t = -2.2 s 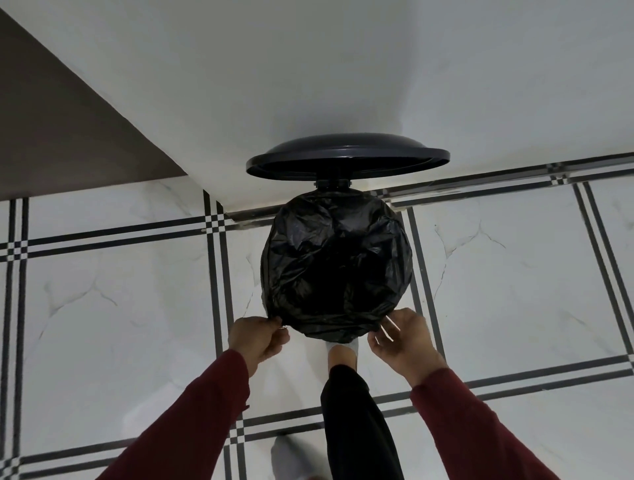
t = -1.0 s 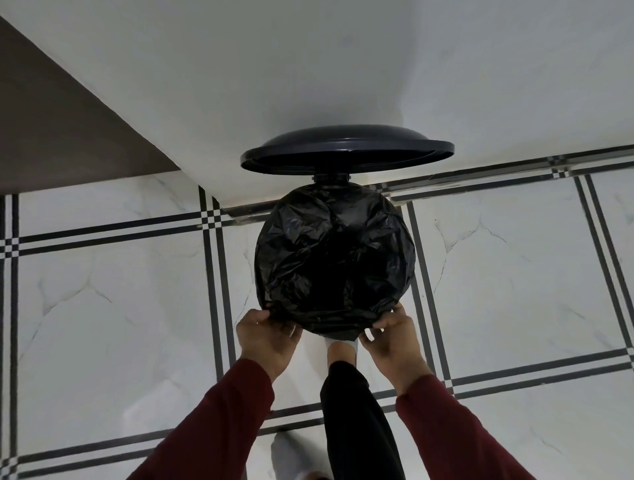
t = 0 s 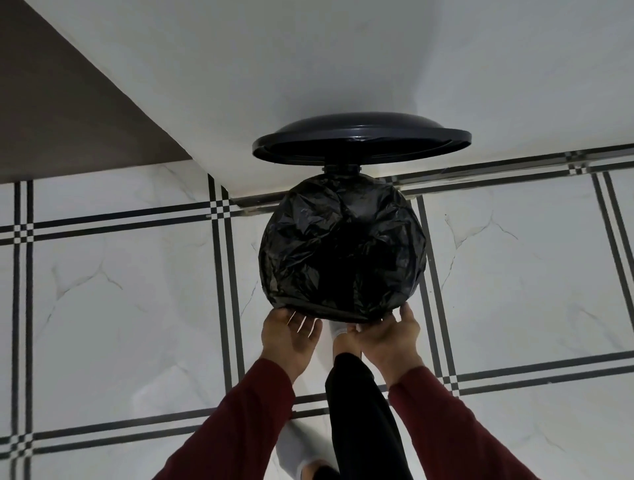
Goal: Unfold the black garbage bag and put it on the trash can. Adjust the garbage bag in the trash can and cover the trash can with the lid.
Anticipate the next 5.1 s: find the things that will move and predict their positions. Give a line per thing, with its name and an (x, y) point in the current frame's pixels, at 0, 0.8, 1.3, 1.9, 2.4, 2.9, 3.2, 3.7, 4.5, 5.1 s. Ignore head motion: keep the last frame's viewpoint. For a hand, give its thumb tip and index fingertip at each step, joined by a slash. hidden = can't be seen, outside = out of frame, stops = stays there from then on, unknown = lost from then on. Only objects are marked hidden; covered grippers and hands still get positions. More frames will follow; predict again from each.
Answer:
black garbage bag: (343, 248) (341, 245) (357, 244) (351, 245) stops
left hand: (298, 308)/(303, 303) (265, 266)/(251, 253) (312, 239)/(293, 214) (301, 230)/(289, 211) (298, 191)/(297, 195) (293, 183)/(300, 192) (307, 179)/(306, 188) (306, 171)/(295, 203) (287, 184)/(291, 205) (282, 185)/(292, 206)
right hand: (398, 297)/(372, 291) (334, 259)/(336, 245) (331, 253)/(337, 249) (328, 274)/(333, 278) (391, 185)/(386, 198) (407, 181)/(406, 189) (377, 175)/(376, 184) (380, 165)/(380, 190) (383, 183)/(379, 196) (398, 186)/(387, 196)

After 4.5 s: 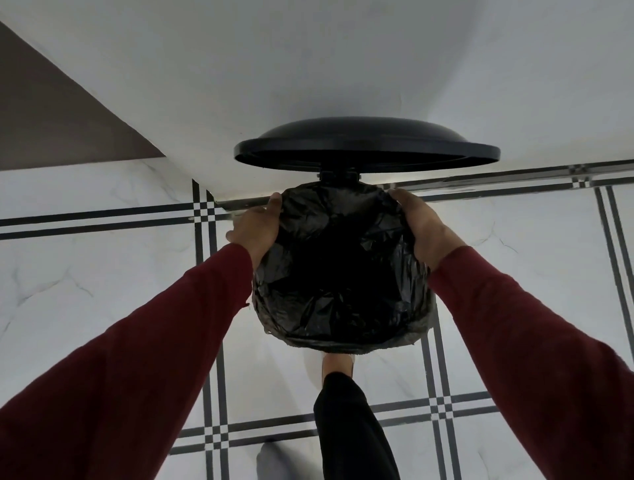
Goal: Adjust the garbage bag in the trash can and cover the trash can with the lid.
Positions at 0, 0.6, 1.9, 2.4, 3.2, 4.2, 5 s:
left hand: (276, 192)/(280, 213) (270, 193)/(281, 215) (288, 338)/(269, 307) (273, 322)/(280, 315) (280, 295)/(288, 293) (264, 289)/(286, 291) (266, 306)/(291, 304)
right hand: (383, 195)/(377, 207) (399, 199)/(387, 210) (406, 309)/(397, 303) (398, 314)/(392, 299) (402, 297)/(391, 295) (416, 299)/(390, 295) (377, 340)/(378, 309)

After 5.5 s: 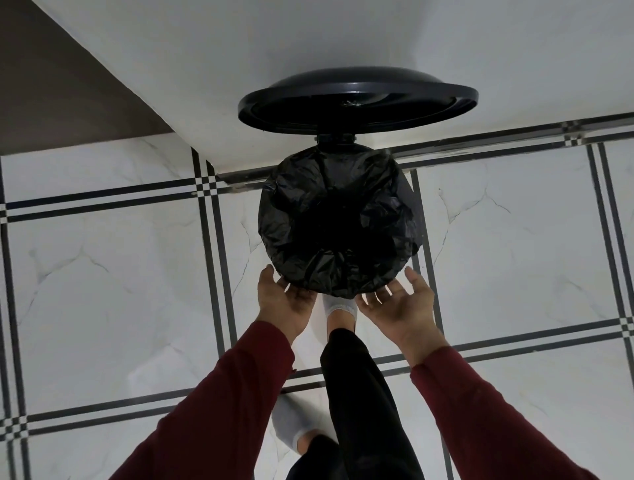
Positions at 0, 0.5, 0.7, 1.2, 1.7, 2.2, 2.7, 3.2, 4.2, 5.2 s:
left hand: (276, 263)/(298, 264) (286, 264)/(294, 260) (276, 269)/(286, 259) (276, 247)/(282, 243) (269, 239)/(279, 238) (264, 227)/(281, 234) (268, 228)/(276, 230) (265, 224)/(276, 227) (260, 188)/(273, 199) (258, 167)/(267, 177)
right hand: (396, 270)/(375, 268) (386, 264)/(379, 251) (404, 260)/(383, 255) (401, 245)/(387, 236) (416, 226)/(400, 233) (414, 220)/(397, 225) (409, 224)/(405, 228) (409, 221)/(403, 223) (403, 177)/(392, 194) (421, 156)/(408, 164)

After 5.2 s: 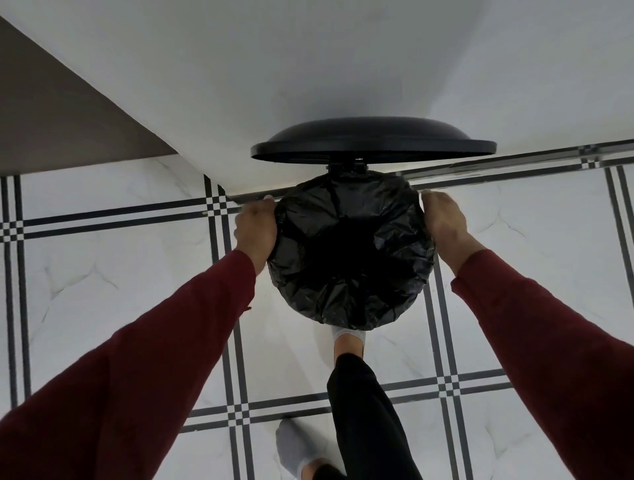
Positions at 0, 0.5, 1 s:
black garbage bag: (351, 248) (360, 282) (360, 282)
dark round trash can lid: (372, 142) (386, 135) (371, 225)
left hand: (269, 198)/(278, 206) (354, 147)/(356, 102) (349, 284)/(350, 234)
right hand: (435, 188)/(421, 194) (435, 146)/(430, 116) (413, 276)/(424, 218)

